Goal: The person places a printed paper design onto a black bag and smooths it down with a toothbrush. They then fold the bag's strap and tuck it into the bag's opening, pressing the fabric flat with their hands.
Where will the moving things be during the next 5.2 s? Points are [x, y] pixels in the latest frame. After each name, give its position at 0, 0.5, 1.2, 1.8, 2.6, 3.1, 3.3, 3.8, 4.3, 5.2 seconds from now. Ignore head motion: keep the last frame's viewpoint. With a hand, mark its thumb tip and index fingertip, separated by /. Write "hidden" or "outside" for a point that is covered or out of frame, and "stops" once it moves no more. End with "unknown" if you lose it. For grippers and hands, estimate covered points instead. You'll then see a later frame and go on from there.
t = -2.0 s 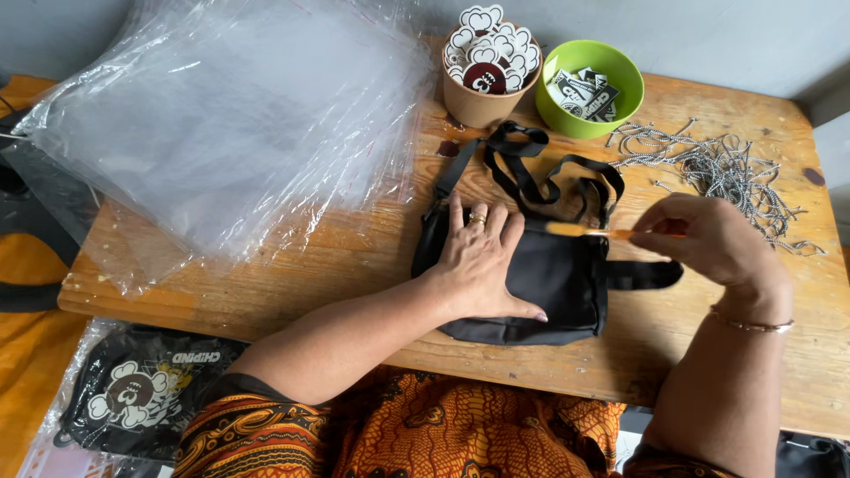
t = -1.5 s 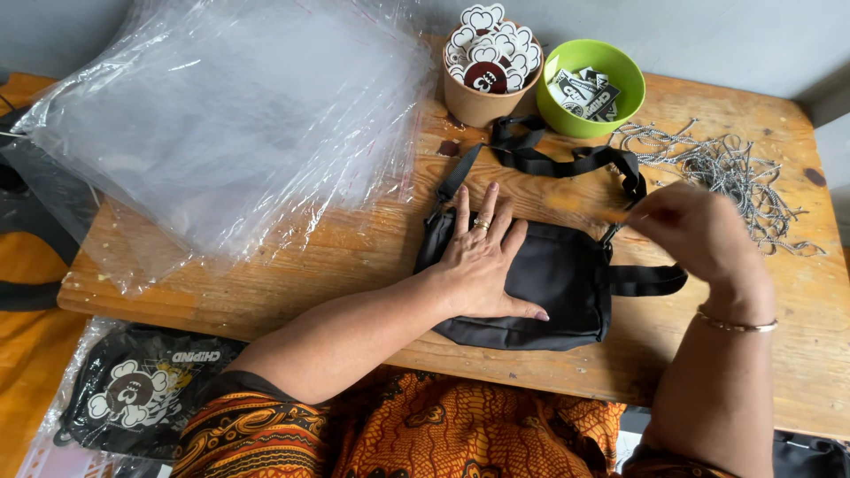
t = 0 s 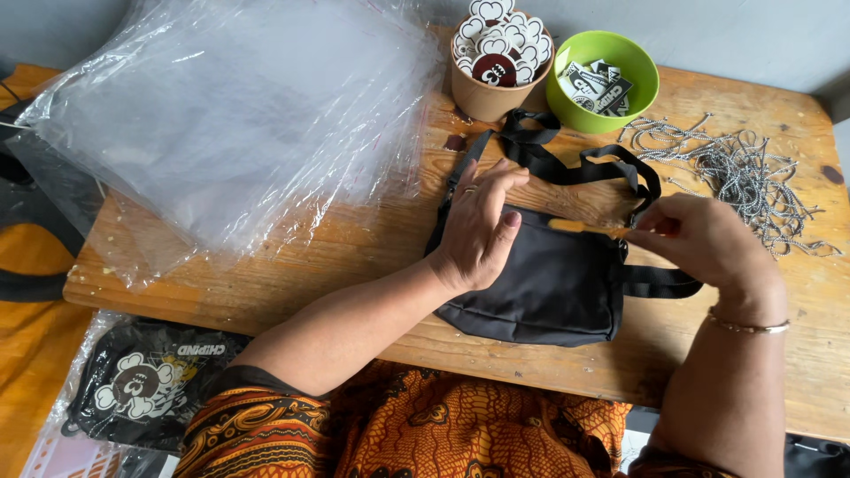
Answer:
black shoulder bag with white Shanks print: [529, 274] [526, 262] [524, 259] [524, 256] [515, 250] [701, 216] [560, 265] [525, 252] [522, 243] [520, 256]
orange toothbrush: [614, 232] [576, 218] [627, 219] [625, 218] [599, 247] [776, 276] [471, 300] [571, 167] [595, 163] [544, 219]
left hand: [512, 217]/[525, 181] [528, 217]/[525, 173] [533, 211]/[514, 163] [539, 213]/[520, 167] [513, 198]/[514, 192] [484, 143]/[517, 177] [499, 161]/[482, 153] [473, 207]/[473, 155] [533, 258]/[514, 202] [510, 281]/[479, 182]
right hand: [631, 239]/[643, 238] [578, 219]/[601, 221] [638, 226]/[657, 232] [641, 223]/[658, 228] [590, 273]/[604, 275] [713, 258]/[775, 218] [483, 319]/[489, 280] [577, 190]/[577, 167] [616, 199]/[609, 181] [551, 228]/[548, 218]

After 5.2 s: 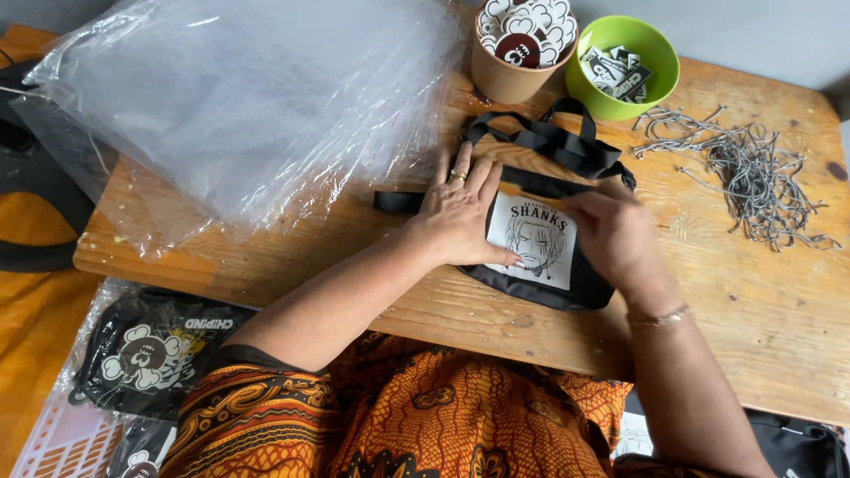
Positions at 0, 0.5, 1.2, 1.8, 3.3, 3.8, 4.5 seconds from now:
black shoulder bag with white Shanks print: [534, 239] [535, 233] [539, 229] [538, 230] [539, 235] [538, 224] [526, 199]
orange toothbrush: [558, 203] [562, 225] [552, 205] [551, 221] [629, 288] [564, 200] [635, 254]
left hand: [524, 263]/[496, 164] [524, 259]/[507, 160] [508, 166]/[508, 153] [521, 166]/[507, 159] [524, 265]/[506, 149] [536, 257]/[500, 148] [525, 222]/[531, 151]
right hand: [564, 213]/[562, 202] [584, 233]/[581, 227] [556, 213]/[551, 204] [546, 219]/[541, 216] [654, 293]/[649, 291] [580, 214]/[577, 201] [663, 268]/[659, 259]

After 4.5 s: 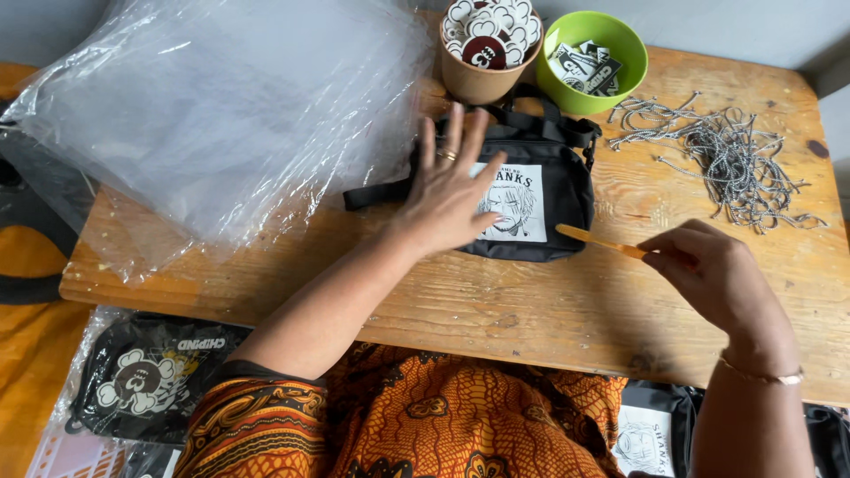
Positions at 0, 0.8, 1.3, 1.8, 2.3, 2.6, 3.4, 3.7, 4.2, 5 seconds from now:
black shoulder bag with white Shanks print: [505, 199] [493, 208] stops
orange toothbrush: [618, 247] [601, 187] [606, 201] [648, 204] [597, 242] [665, 165] [575, 264] [568, 229] [533, 227] [577, 255]
left hand: [505, 222]/[506, 151] [516, 210]/[513, 162] [520, 217]/[507, 159] [519, 221]/[509, 160] [520, 225]/[515, 167] [520, 225]/[514, 167] [526, 225]/[526, 177] [526, 227]/[518, 170] [523, 230]/[521, 159] [528, 227]/[526, 177]
right hand: [646, 258]/[642, 250] [623, 198]/[619, 191] [632, 222]/[624, 202] [676, 236]/[653, 205] [636, 263]/[604, 237] [687, 188]/[679, 164] [600, 308]/[576, 267] [575, 268]/[573, 235] [533, 240]/[522, 213] [593, 303]/[586, 264]

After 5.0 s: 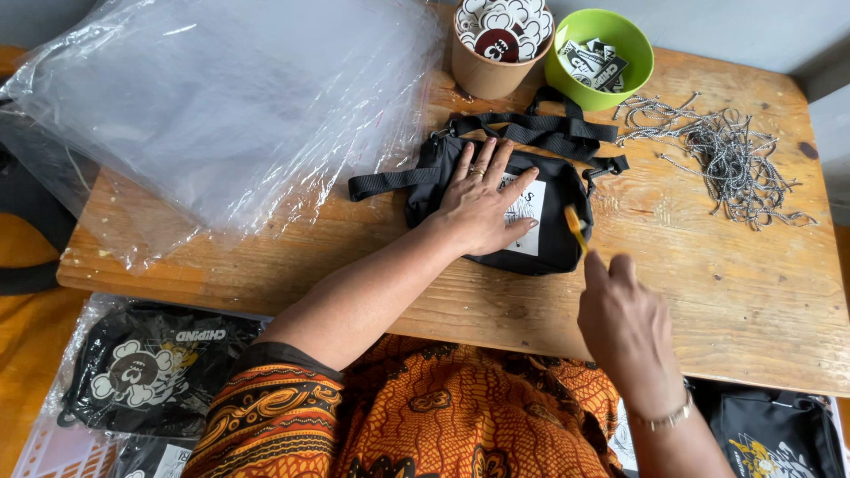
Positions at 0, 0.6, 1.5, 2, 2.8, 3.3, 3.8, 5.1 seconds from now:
black shoulder bag with white Shanks print: [499, 207] [499, 206] [500, 209] [500, 211] [501, 214] [503, 213] [501, 212] [508, 222]
orange toothbrush: [584, 248] [587, 217] [604, 223] [490, 160] [552, 151] [547, 152] [532, 159] [540, 134]
left hand: [537, 221]/[534, 171] [536, 223]/[534, 172] [541, 209]/[520, 166] [542, 223]/[531, 184] [542, 232]/[535, 183] [542, 232]/[535, 183] [542, 231]/[534, 181] [551, 242]/[539, 195]
right hand: [600, 295]/[592, 257] [594, 261]/[586, 230] [635, 253]/[616, 227] [522, 175]/[495, 158] [571, 171]/[552, 160] [571, 170]/[557, 154] [552, 179]/[535, 166] [554, 148]/[557, 137]

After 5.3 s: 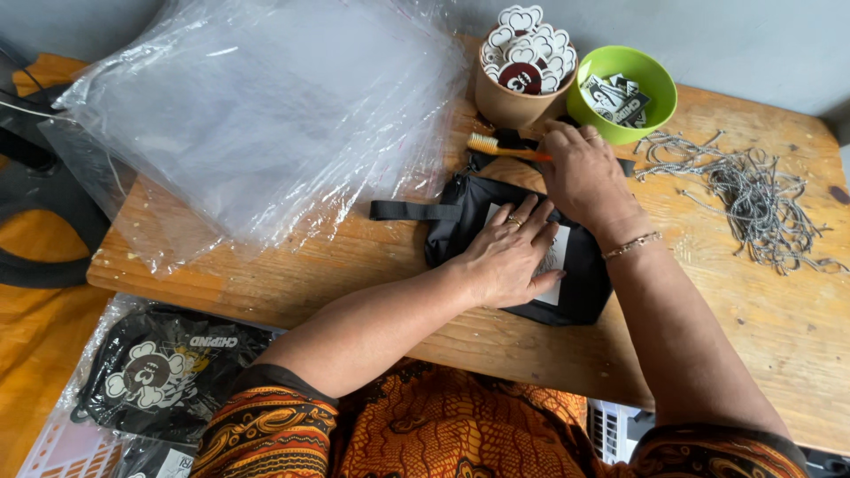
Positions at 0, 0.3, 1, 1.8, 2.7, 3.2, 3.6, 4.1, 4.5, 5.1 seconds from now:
black shoulder bag with white Shanks print: [521, 252] [522, 252] [525, 254] [524, 255] [541, 274] [540, 273] [541, 272] [546, 271] stops
orange toothbrush: [529, 154] [552, 182] [568, 148] [575, 159] stops
left hand: [562, 277]/[553, 226] [560, 275]/[554, 229] [556, 273]/[553, 227] [494, 184]/[464, 173] [516, 176]/[506, 172] [509, 177]/[511, 179] [507, 173]/[500, 184] [531, 207]/[525, 164] [502, 218]/[504, 212] [505, 212]/[510, 206]
right hand: [539, 164]/[546, 153] [572, 195]/[573, 184] [601, 160]/[598, 154] [585, 211]/[610, 220] [525, 218]/[533, 201] [530, 215]/[541, 202] [532, 213]/[543, 205] [528, 208]/[545, 197] [544, 204]/[556, 195] [535, 208]/[549, 198]

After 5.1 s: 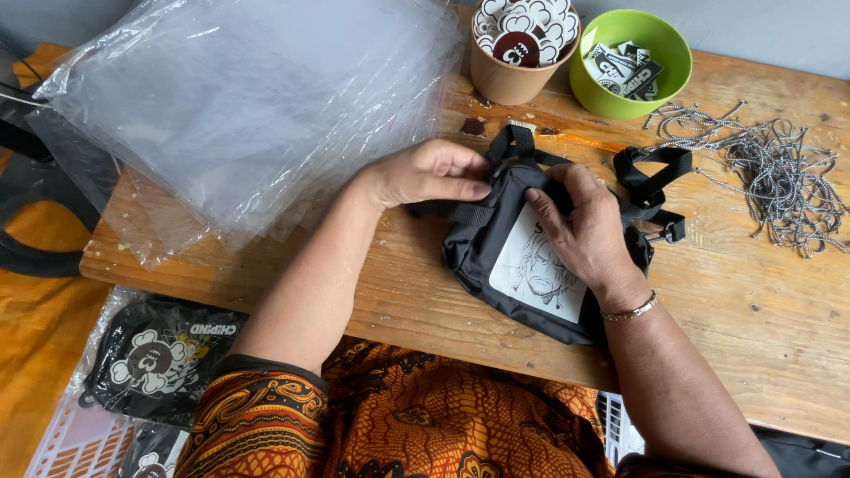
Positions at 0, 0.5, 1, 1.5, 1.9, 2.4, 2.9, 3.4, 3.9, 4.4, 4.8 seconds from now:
black shoulder bag with white Shanks print: [545, 258] [531, 266] [515, 264] [515, 266] [512, 268] [527, 284] [531, 287] stops
left hand: [497, 196]/[504, 189] [512, 190]/[504, 179] [483, 191]/[489, 176] [493, 175]/[499, 172] [521, 180]/[530, 155] [525, 192]/[535, 174] [534, 188]/[541, 177] [534, 186]/[543, 183] [509, 181]/[514, 176] [548, 192]/[576, 122] [553, 183]/[541, 197]
right hand: [532, 190]/[547, 180] [542, 173]/[558, 145] [584, 185]/[587, 168] [606, 150]/[596, 134] [596, 167]/[590, 158] [658, 193]/[632, 176] [552, 189]/[553, 176] [561, 193]/[563, 187] [626, 190]/[622, 189] [583, 184]/[565, 161] [665, 166]/[644, 132]

